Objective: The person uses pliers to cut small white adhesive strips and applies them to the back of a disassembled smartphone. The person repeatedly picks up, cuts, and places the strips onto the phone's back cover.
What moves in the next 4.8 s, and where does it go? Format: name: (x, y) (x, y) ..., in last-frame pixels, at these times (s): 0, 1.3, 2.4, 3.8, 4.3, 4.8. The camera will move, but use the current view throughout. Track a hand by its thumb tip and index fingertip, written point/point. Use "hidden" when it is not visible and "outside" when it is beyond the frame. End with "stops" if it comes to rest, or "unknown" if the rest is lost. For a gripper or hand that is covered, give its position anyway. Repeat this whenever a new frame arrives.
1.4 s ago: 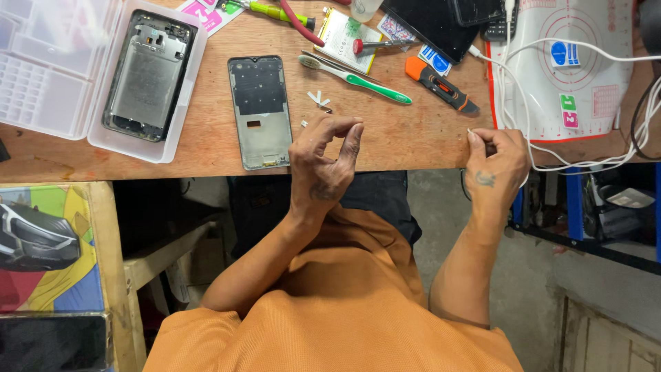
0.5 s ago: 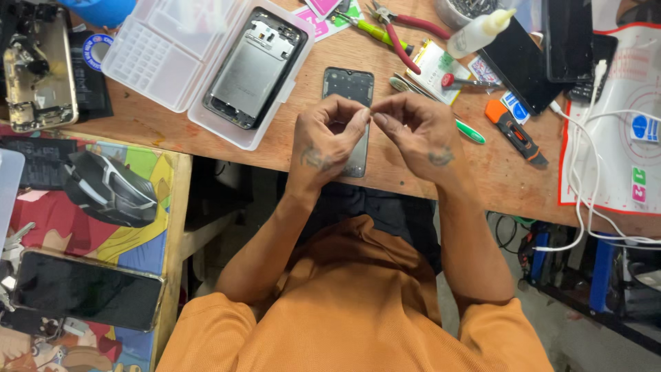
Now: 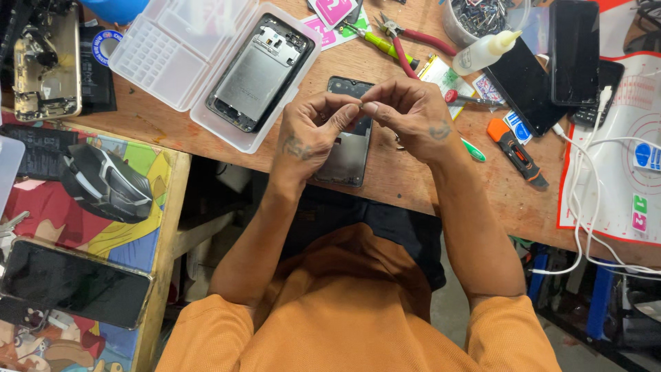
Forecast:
grey and black smartphone frame: (345, 132) (345, 132) (345, 132) (345, 132) (337, 126) (330, 136)
small white adhesive strip: (360, 104) (363, 100) (357, 99) (354, 111) (361, 102) (373, 108)
left hand: (356, 108)/(360, 106) (359, 106)/(362, 103) (361, 109)/(356, 100) (348, 114)/(351, 118) (363, 173)/(317, 112) (310, 172)/(329, 113)
right hand: (367, 109)/(365, 103) (374, 109)/(368, 98) (370, 111)/(363, 96) (360, 118)/(361, 106) (364, 109)/(365, 102) (380, 111)/(378, 104)

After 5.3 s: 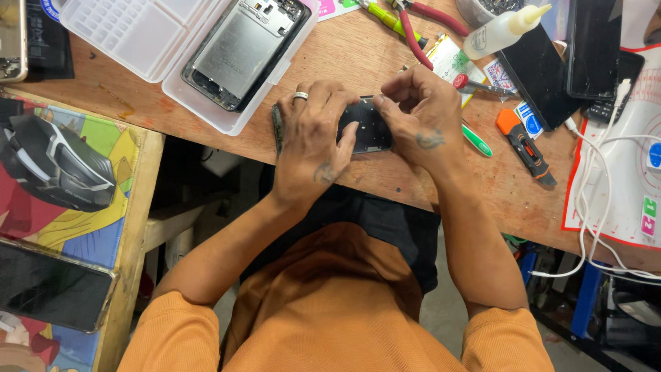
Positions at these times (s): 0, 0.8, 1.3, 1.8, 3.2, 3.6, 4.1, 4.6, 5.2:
left hand: (355, 129)/(356, 100) (357, 128)/(359, 97) (358, 130)/(366, 95) (358, 129)/(364, 102) (359, 130)/(363, 99) (354, 132)/(373, 97) (352, 128)/(366, 100) (360, 128)/(357, 98) (375, 164)/(360, 105)
right hand: (376, 97)/(388, 92) (373, 97)/(385, 91) (373, 95)/(385, 91) (373, 95)/(386, 91) (387, 91)/(401, 86) (391, 89)/(407, 82) (398, 78)/(406, 75) (433, 92)/(428, 87) (414, 137)/(415, 134)

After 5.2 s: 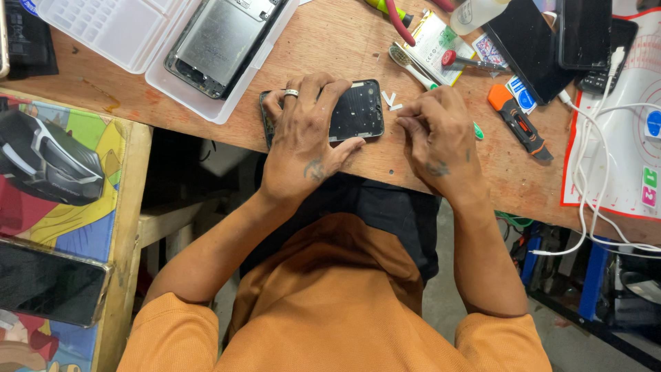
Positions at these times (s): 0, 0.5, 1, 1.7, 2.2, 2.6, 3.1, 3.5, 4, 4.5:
small white adhesive strip: (399, 117) (426, 111) (431, 106) (429, 96) (432, 91) (422, 96) (390, 115) (380, 120) (380, 131) (380, 128)
left hand: (366, 146)/(347, 85) (398, 116)/(412, 93) (419, 115)/(425, 102) (379, 63)/(372, 61) (379, 75)/(381, 80) (404, 83)/(400, 82) (388, 117)/(383, 115) (371, 121)/(381, 116) (374, 136)/(378, 130) (371, 134)/(376, 128)
right hand: (405, 117)/(406, 113) (441, 106)/(433, 110) (449, 106)/(434, 108) (444, 94)/(437, 99) (445, 90)/(440, 93) (436, 94)/(431, 95) (402, 114)/(403, 103) (391, 121)/(394, 108) stops

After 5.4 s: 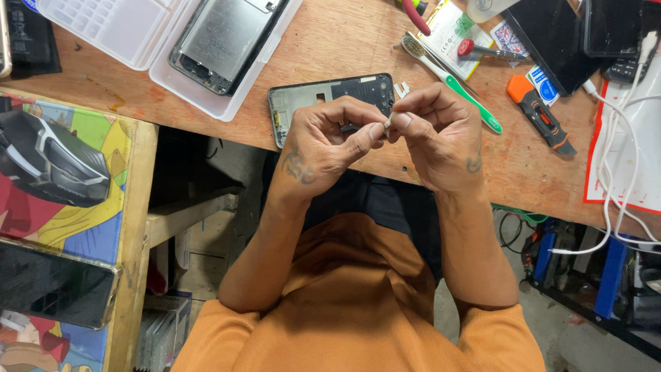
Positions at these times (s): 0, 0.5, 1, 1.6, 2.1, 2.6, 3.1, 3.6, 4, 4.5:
left hand: (379, 129)/(385, 122) (378, 130)/(384, 123) (379, 129)/(385, 123) (378, 121)/(379, 117) (377, 119)/(382, 112) (379, 113)/(384, 109) (372, 122)/(382, 112) (385, 125)/(389, 119) stops
right hand: (402, 117)/(405, 106) (401, 117)/(404, 106) (401, 117)/(404, 107) (394, 119)/(399, 109) (391, 119)/(401, 113) (391, 125)/(398, 112) (404, 124)/(408, 111) (409, 120)/(409, 113) stops

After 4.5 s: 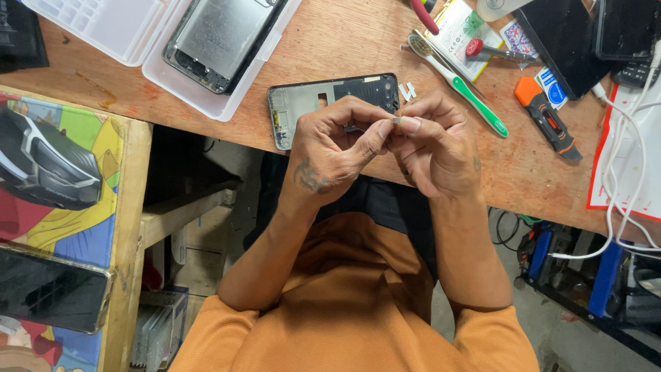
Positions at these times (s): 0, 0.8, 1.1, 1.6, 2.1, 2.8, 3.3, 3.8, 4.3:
grey and black smartphone frame: (333, 111) (333, 111) (333, 111) (335, 111) (343, 126) (339, 125) (339, 125) (342, 125) (345, 124)
small white adhesive strip: (396, 121) (384, 140) (374, 142) (373, 112) (371, 99) (351, 97) stops
left hand: (387, 128)/(390, 120) (384, 143)/(382, 147) (368, 144)/(370, 138) (341, 147)/(296, 69) (362, 167)/(318, 85) (299, 120)/(298, 84) (309, 124)/(307, 87) (327, 120)/(341, 93) (325, 127)/(347, 95)
right hand: (411, 121)/(411, 116) (391, 150)/(393, 137) (386, 145)/(388, 137) (383, 114)/(391, 100) (371, 101)/(385, 91) (355, 97)/(372, 86) (355, 95)/(373, 84) stops

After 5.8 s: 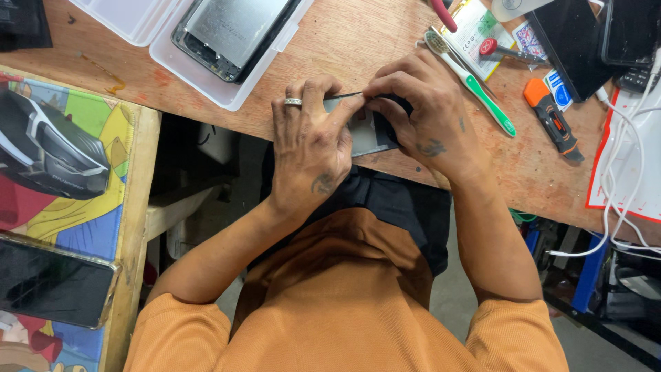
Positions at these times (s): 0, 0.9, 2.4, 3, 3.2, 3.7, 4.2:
grey and black smartphone frame: (362, 124) (363, 123) (364, 124) (368, 122) (369, 121) (377, 123) (383, 126)
small white adhesive strip: (366, 95) (375, 93) (377, 92) (378, 95) (379, 94) stops
left hand: (342, 127)/(361, 98) (342, 130)/(366, 97) (342, 129)/(365, 99) (343, 135)/(378, 95) (344, 136)/(379, 93) (323, 118)/(333, 92) (312, 109)/(325, 81)
right hand: (371, 104)/(371, 92) (387, 100)/(385, 84) (387, 93)/(389, 83) (418, 95)/(424, 82) (416, 96)/(425, 84) (441, 95)/(443, 80) (461, 105)/(465, 104)

